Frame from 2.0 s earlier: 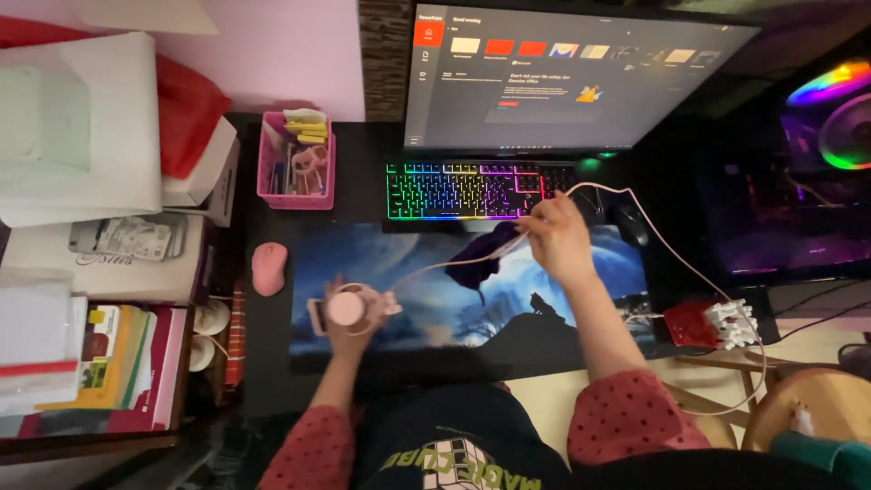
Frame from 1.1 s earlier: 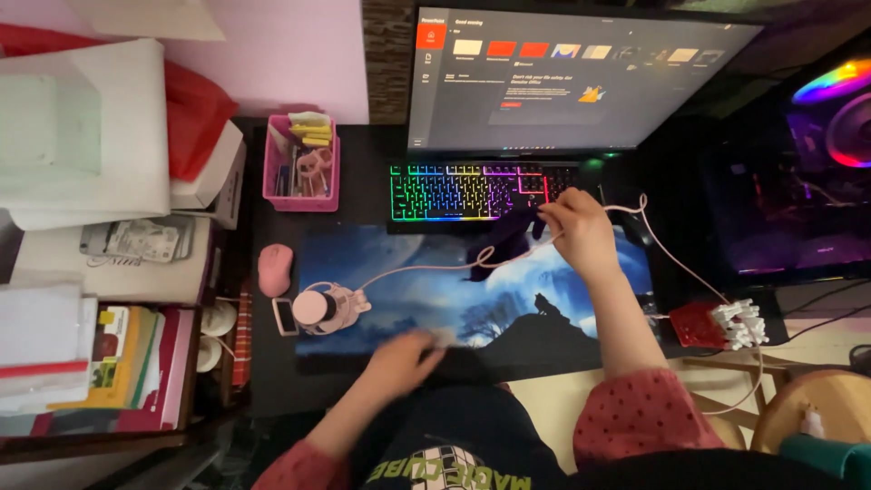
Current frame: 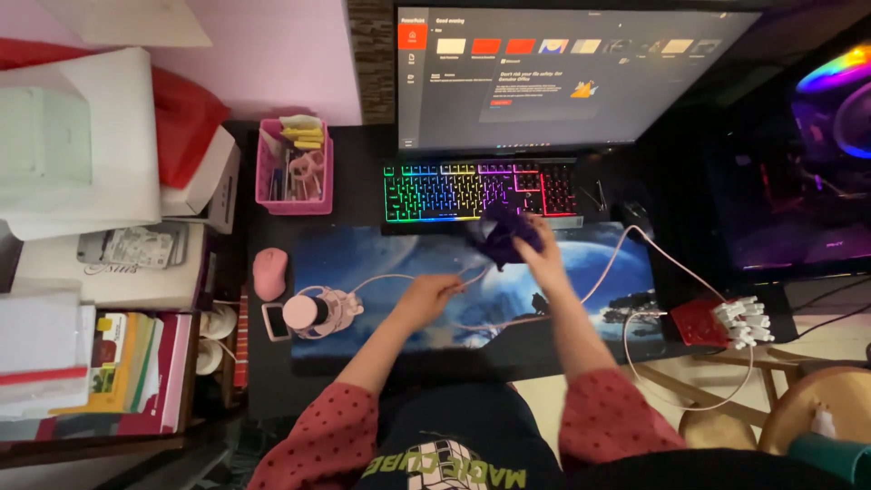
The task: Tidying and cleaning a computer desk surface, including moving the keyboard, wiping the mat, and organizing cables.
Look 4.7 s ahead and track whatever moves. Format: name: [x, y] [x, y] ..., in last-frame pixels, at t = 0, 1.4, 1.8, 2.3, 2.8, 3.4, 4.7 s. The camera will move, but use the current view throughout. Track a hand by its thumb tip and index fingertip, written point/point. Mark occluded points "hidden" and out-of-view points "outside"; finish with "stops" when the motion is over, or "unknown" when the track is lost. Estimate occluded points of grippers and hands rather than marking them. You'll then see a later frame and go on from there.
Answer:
dark purple cloth: [502, 233] [533, 216] [430, 250] [406, 243] [440, 276] [417, 270] [390, 265]
pink microphone cable: [544, 310] [578, 271] [548, 308] [522, 311] [520, 265] [529, 272] [516, 261]
left hand: [458, 289]/[465, 285] [447, 259]/[449, 240] [431, 247]/[422, 211] [400, 245]/[392, 241] [454, 274]/[458, 249] [412, 268]/[423, 256] [396, 280]/[391, 252]
right hand: [508, 247]/[514, 232] [523, 224]/[538, 211] [432, 271]/[432, 227] [460, 304]/[461, 294] [457, 260]/[457, 258] [462, 266]/[466, 265] [464, 266]/[461, 255]

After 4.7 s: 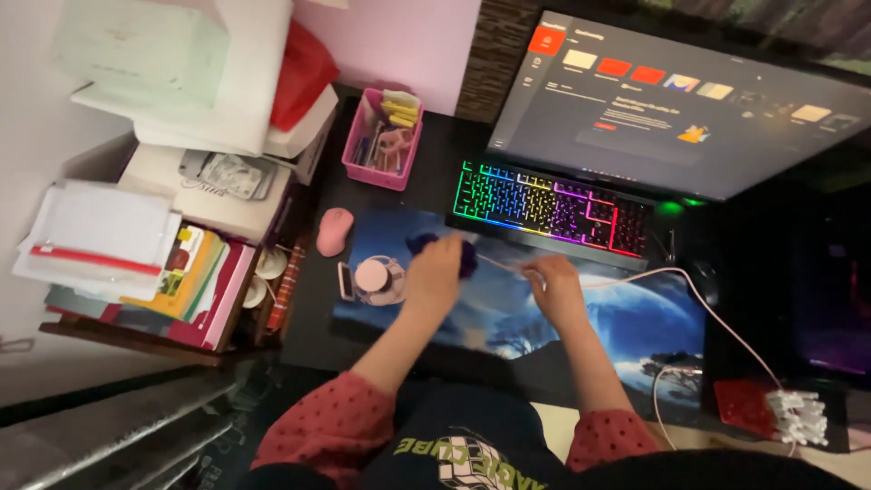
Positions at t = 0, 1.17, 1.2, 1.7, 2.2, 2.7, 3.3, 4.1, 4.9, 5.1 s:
pink microphone with stand: [374, 278] [400, 274] [399, 275] [392, 276] [383, 263] [394, 268] [416, 258] [434, 252] [443, 292] [440, 291]
dark purple cloth: [452, 253] [415, 275] [413, 275] [391, 280] [388, 274] [412, 247] [466, 281] [518, 348] [472, 302] [474, 305]
pink microphone cable: [585, 282] [578, 343] stops
left hand: [453, 269]/[457, 241] [430, 298]/[398, 263] [431, 298]/[400, 264] [429, 307]/[401, 262] [411, 290]/[372, 240] [416, 286]/[388, 244] [434, 278]/[409, 232] [437, 256]/[451, 243] [436, 300]/[439, 270] [433, 302]/[440, 268]
right hand: [523, 274]/[523, 263] [414, 281]/[408, 258] [411, 280]/[404, 258] [407, 290]/[392, 262] [395, 282]/[387, 254] [411, 248]/[416, 226] [459, 281]/[468, 267] [518, 342]/[533, 334] [462, 307]/[477, 277] [456, 319]/[456, 294]

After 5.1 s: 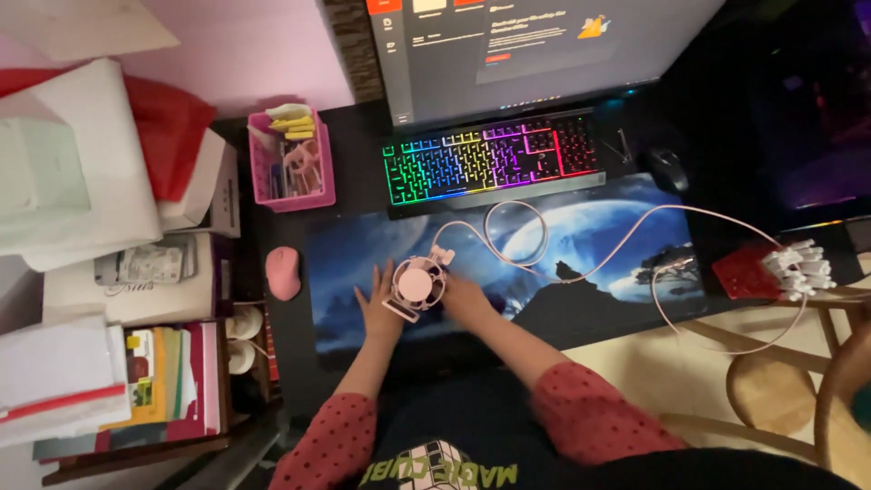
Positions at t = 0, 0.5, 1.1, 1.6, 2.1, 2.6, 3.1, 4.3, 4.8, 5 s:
pink microphone with stand: [415, 286] [428, 284] [429, 283] [432, 281] [429, 274] [453, 257] [443, 286] [441, 260] [408, 253] [408, 246]
dark purple cloth: [452, 286] [459, 290] [467, 295] [474, 294] [482, 269] [517, 244] [532, 275] [526, 280] [520, 291] [520, 291]
left hand: [412, 299]/[405, 264] [412, 293]/[413, 266] [405, 287]/[411, 264] [466, 269]/[452, 260] [438, 297]/[448, 268] [448, 295]/[458, 251] [424, 303]/[444, 256] [461, 262]/[456, 251] [453, 248]/[455, 254] [453, 241]/[454, 242]
right hand: [441, 306]/[432, 282] [443, 296]/[438, 269] [477, 306]/[459, 282] [464, 279]/[467, 263] [501, 299]/[479, 258] [519, 264]/[522, 225] [535, 276]/[535, 248] [519, 288]/[521, 259] [535, 280]/[549, 262] [497, 257]/[494, 226]

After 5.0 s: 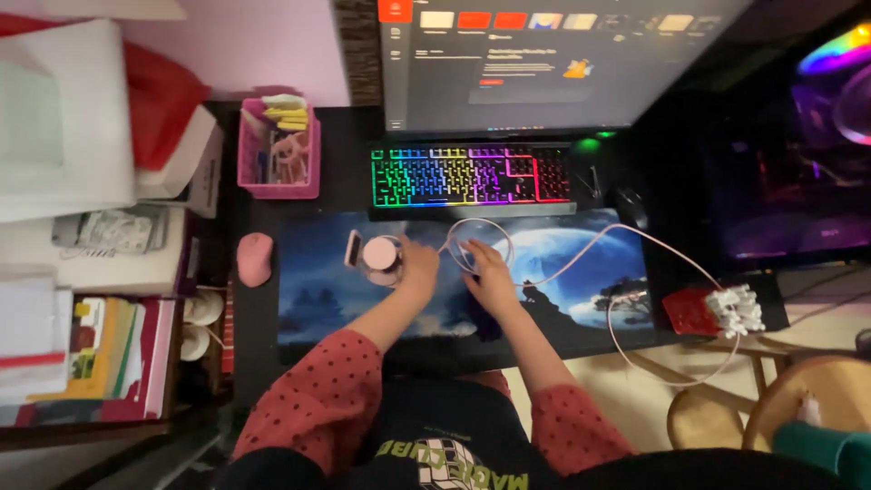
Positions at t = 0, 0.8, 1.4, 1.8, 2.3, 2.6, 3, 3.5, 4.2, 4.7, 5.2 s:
pink microphone cable: [531, 283] [422, 239] [498, 276] [346, 331] [317, 324] [364, 272] [273, 250] [372, 269] [355, 319] [243, 328] [273, 260]
left hand: [424, 255]/[425, 256] [401, 301]/[364, 253] [402, 261]/[379, 238] [384, 311]/[375, 289] [377, 282]/[383, 284] [364, 279]/[373, 291] [359, 281]/[364, 293] [406, 279]/[392, 249] [390, 277]/[386, 246] [343, 280]/[339, 269] [368, 294]/[377, 296]
right hand: [465, 274]/[465, 244] [448, 237]/[455, 229] [538, 288]/[540, 284] [428, 303]/[432, 303] [390, 285]/[393, 252] [473, 255]/[461, 240] [411, 208]/[388, 202] [422, 241]/[415, 224] [425, 321]/[427, 320] [368, 257]/[368, 243] [378, 221]/[388, 216]

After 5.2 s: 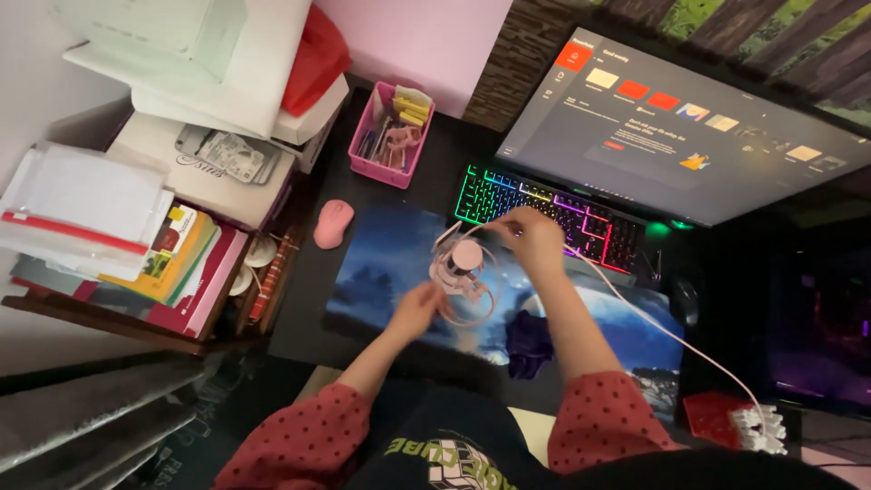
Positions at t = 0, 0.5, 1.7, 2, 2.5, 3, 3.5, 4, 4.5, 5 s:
pink microphone cable: [490, 229] [495, 271] [565, 299] [561, 297] [599, 297] [587, 319] [496, 318] [495, 240] [472, 296] [505, 229]
left hand: [439, 289]/[444, 294] [458, 291]/[458, 266] [498, 300]/[518, 270] [534, 299]/[552, 273] [530, 277]/[531, 278] [531, 290]/[550, 282] [510, 368]/[520, 360] [425, 271]/[435, 279] [443, 259]/[441, 250] [473, 227]/[479, 231]
right hand: [487, 227]/[496, 226] [483, 237]/[476, 235] [584, 315]/[581, 310] [574, 307]/[572, 313] [670, 322]/[661, 314] [668, 413]/[659, 393] [514, 345]/[524, 350] [514, 245]/[516, 240] [477, 227]/[476, 227] [513, 247]/[511, 231]

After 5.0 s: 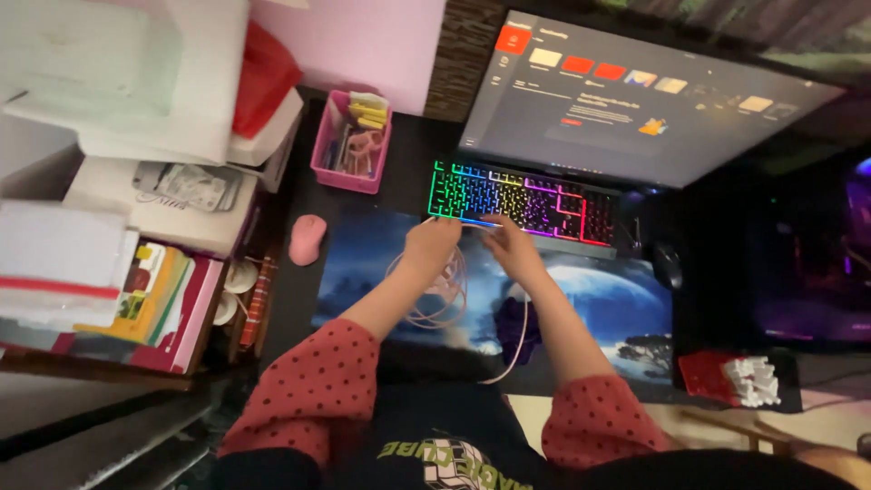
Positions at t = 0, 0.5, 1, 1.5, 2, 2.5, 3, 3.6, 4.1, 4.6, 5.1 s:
pink microphone with stand: [442, 274] [442, 274] [442, 274] [442, 274] [442, 274] [437, 260] [437, 263] [423, 268] [114, 247] outside outside
pink microphone cable: [474, 226] [491, 252] [455, 294] [416, 298] [424, 295] [435, 300] [440, 301] [433, 304] [186, 277] [36, 233] [22, 240]
left hand: [443, 228]/[449, 231] [442, 236]/[448, 241] [455, 316]/[461, 314] [422, 305]/[425, 304] [396, 270]/[392, 279] [423, 290]/[399, 277] [440, 281]/[418, 248] [423, 289]/[394, 255] [154, 274]/[76, 242] outside outside
right hand: [484, 243]/[479, 228] [565, 327]/[565, 328] [494, 316]/[499, 325] [426, 272]/[433, 265] [454, 230]/[458, 225] [465, 251]/[458, 238] [446, 270]/[457, 256] [444, 280]/[448, 257] [173, 244]/[163, 220] [22, 217]/[38, 198] [42, 231]/[66, 173]

